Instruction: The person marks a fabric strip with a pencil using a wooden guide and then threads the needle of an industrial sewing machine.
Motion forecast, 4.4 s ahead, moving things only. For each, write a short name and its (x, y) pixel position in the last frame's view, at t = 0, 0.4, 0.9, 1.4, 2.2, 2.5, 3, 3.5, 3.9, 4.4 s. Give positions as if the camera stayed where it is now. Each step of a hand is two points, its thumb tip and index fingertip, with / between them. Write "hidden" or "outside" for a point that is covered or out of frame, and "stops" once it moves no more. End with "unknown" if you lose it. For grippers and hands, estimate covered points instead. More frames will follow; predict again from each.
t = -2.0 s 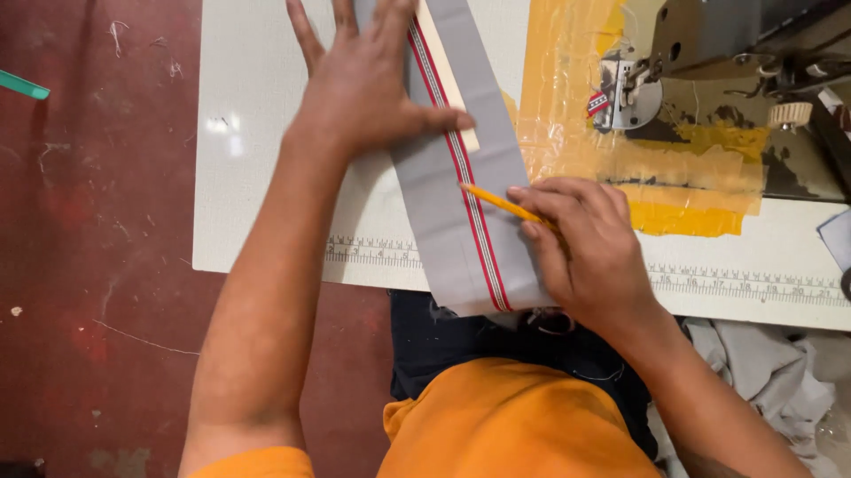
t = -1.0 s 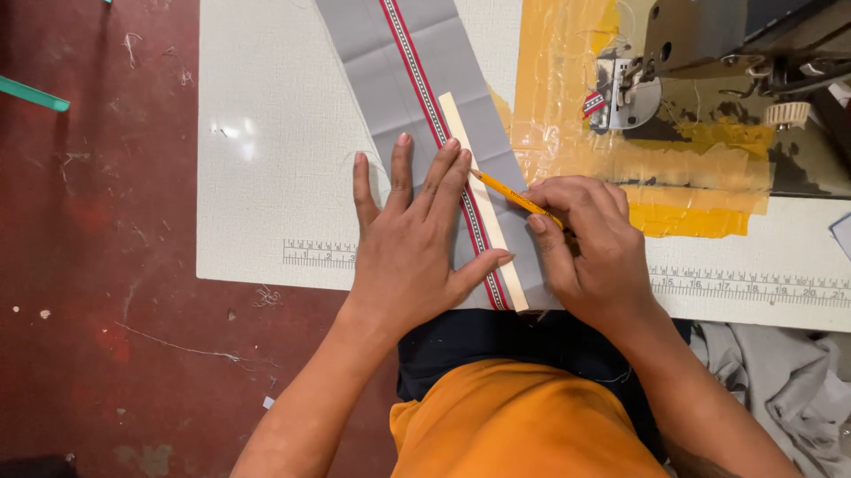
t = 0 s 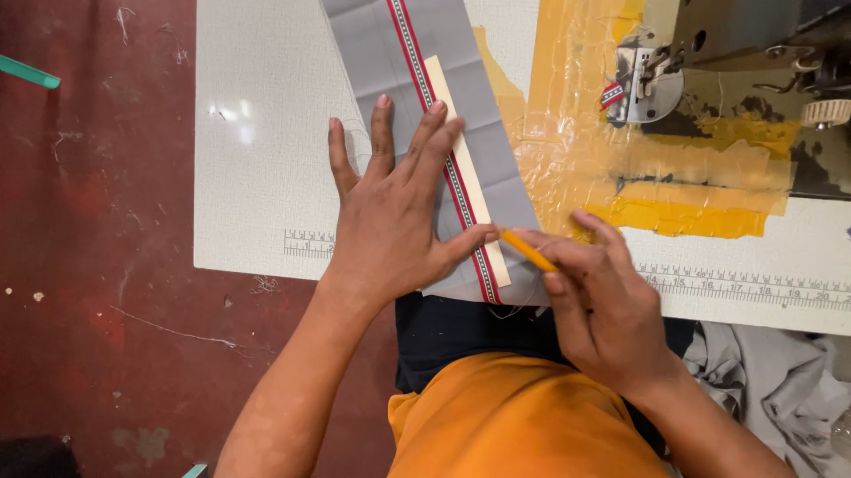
yellow pencil: (532, 254) (523, 252) (496, 149) (485, 181) (537, 204) (539, 199) (528, 238) (536, 249) (536, 246) (486, 113)
flat wooden guide stick: (468, 170) (469, 170) (466, 172) (465, 173) (453, 80) (493, 197) (480, 191) (475, 158) stops
gray fabric strip with red trim: (433, 113) (433, 113) (433, 113) (433, 113) (465, 167) (451, 134) (445, 136) (456, 147) stops
left hand: (498, 229)/(454, 119) (500, 232)/(454, 116) (502, 238)/(447, 115) (501, 252)/(445, 115) (486, 145)/outside (529, 266)/(472, 140) (514, 254)/(462, 131) (509, 220)/(455, 102) (513, 225)/(449, 102) (509, 226)/(446, 102)
right hand: (550, 276)/(537, 250) (549, 281)/(539, 257) (512, 174)/(506, 151) (503, 213)/(499, 196) (553, 224)/(550, 209) (558, 220)/(553, 206) (551, 252)/(542, 233) (555, 266)/(541, 240) (560, 264)/(549, 244) (508, 144)/(498, 117)

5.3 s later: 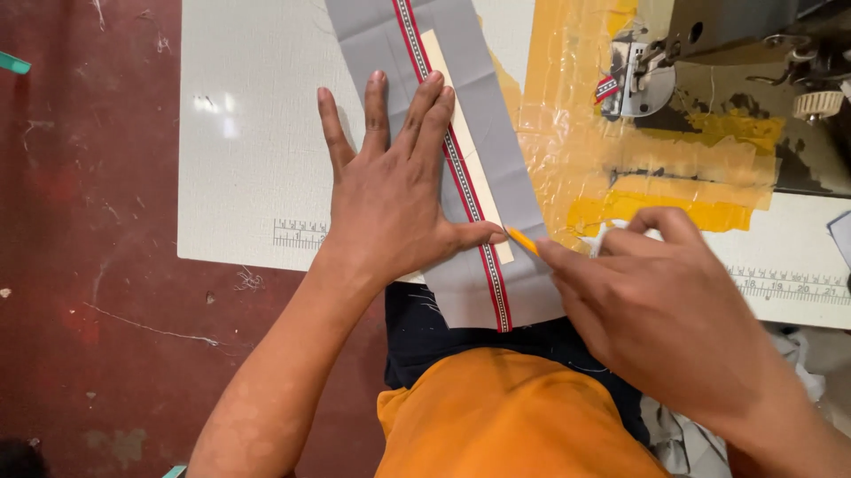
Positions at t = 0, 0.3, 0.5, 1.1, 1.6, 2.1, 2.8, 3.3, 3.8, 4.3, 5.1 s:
yellow pencil: (524, 242) (535, 169) (540, 160) (538, 166) (552, 225) (551, 244) (553, 254) (510, 173) (535, 269) (547, 310) (611, 335)
flat wooden guide stick: (467, 146) (469, 86) (486, 137) (500, 183) (493, 175) (490, 174) (489, 174) (488, 177) (488, 180) (490, 185) (536, 276)
gray fabric strip with red trim: (447, 138) (462, 124) (461, 108) (457, 106) stops
left hand: (511, 236)/(444, 88) (507, 171)/(441, 12) (519, 226)/(471, 74) (531, 272)/(493, 130) (530, 251)/(489, 130) (529, 254)/(486, 130) (529, 254)/(477, 125) (525, 259)/(476, 125) (527, 271)/(475, 126) (525, 273)/(475, 129) (529, 289)/(521, 224)
right hand: (554, 270)/(539, 242) (551, 193)/(545, 171) (555, 181)/(550, 160) (554, 184)/(549, 163) (569, 247)/(560, 227) (571, 268)/(561, 242) (574, 273)/(565, 248) (533, 196)/(525, 174) (571, 303)/(559, 279) (594, 350)/(572, 326) (624, 361)/(620, 348)

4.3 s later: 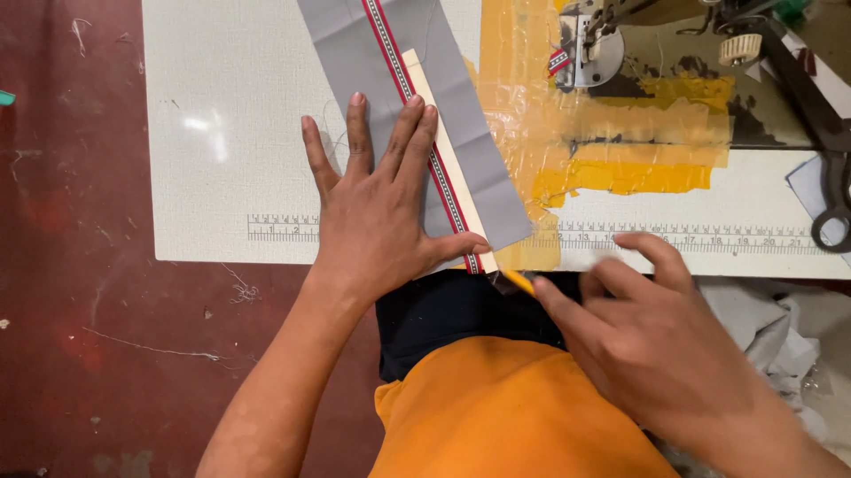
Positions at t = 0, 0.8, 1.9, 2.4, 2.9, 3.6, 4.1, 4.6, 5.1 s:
yellow pencil: (520, 281) (589, 305) outside (847, 112) stops
flat wooden guide stick: (449, 161) (501, 243) outside outside stops
left hand: (492, 245)/(431, 107) (498, 260)/(483, 196) (492, 144)/(491, 95) (426, 138)/(412, 101) (464, 177)/(426, 154) unknown
right hand: (564, 314)/(541, 292) (601, 327)/(597, 315) outside unknown

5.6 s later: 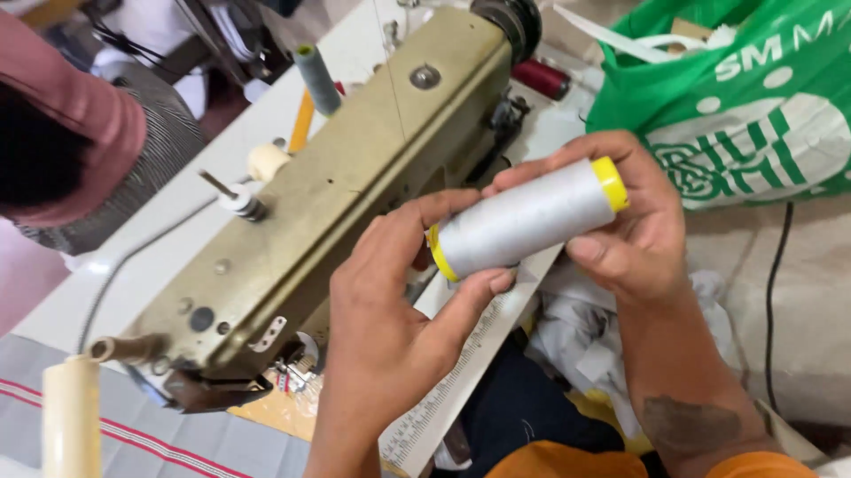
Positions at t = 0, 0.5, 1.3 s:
light gray thread spool with yellow ends: (528, 218) (482, 225) (478, 233)
left hand: (511, 278)/(474, 201) (484, 250)/(462, 206) (422, 233)/(459, 264)
right hand: (579, 240)/(564, 165) (523, 238)/(526, 193) (507, 276)/(515, 190)

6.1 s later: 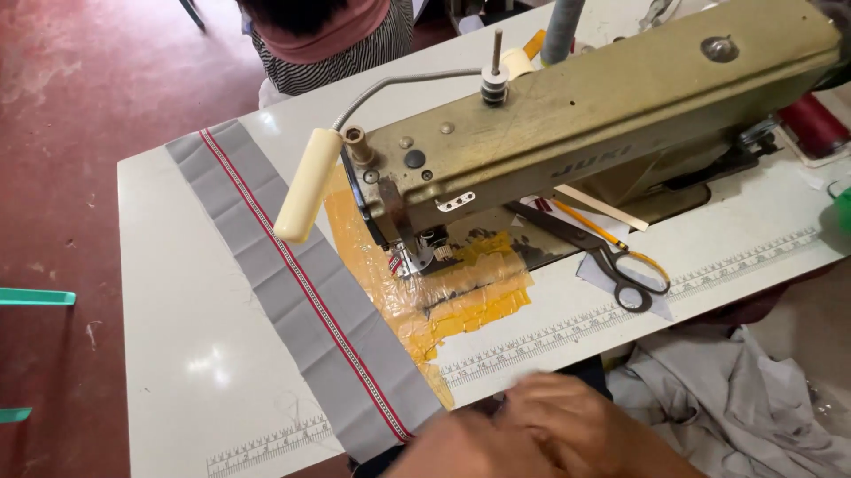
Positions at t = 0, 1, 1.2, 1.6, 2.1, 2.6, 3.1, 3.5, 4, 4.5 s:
large dark scissors: (598, 250) (598, 250) (598, 250) (591, 242) (568, 233) (550, 241) (476, 263) (497, 252) (478, 257) (478, 257)
left hand: (513, 438)/(526, 425) (500, 358)/(511, 343) (453, 306)/(449, 313) (429, 281)/(429, 282) (423, 279)/(424, 275) (409, 269)/(410, 271) (391, 260)/(397, 258) (394, 247)/(397, 248) (381, 245)/(383, 248) (384, 245)/(390, 244)

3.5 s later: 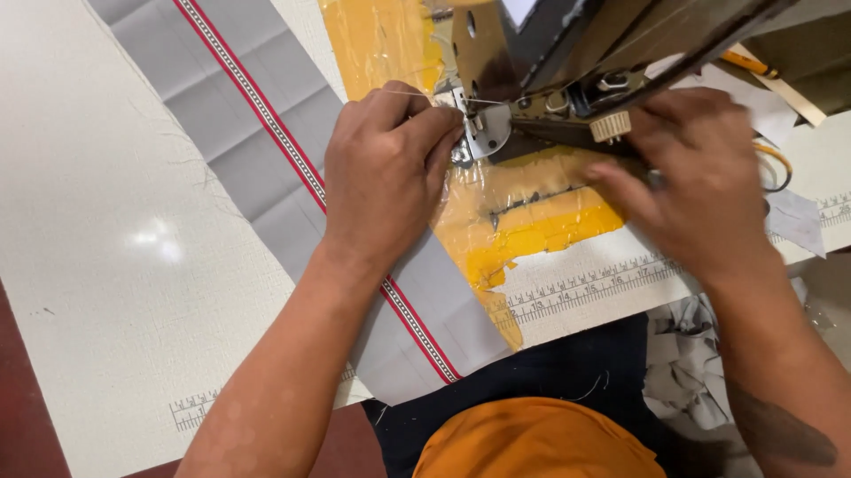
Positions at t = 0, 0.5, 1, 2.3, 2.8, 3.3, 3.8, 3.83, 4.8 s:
large dark scissors: (645, 149) (619, 156) (619, 156) (604, 155) (615, 178) stops
left hand: (451, 124)/(456, 125) (430, 117)/(433, 123) (436, 117)/(447, 118) (442, 122)/(450, 128) (447, 119)/(452, 124) (447, 120)/(450, 127) (442, 122)/(451, 131) (443, 121)/(450, 133) (447, 117)/(452, 120)

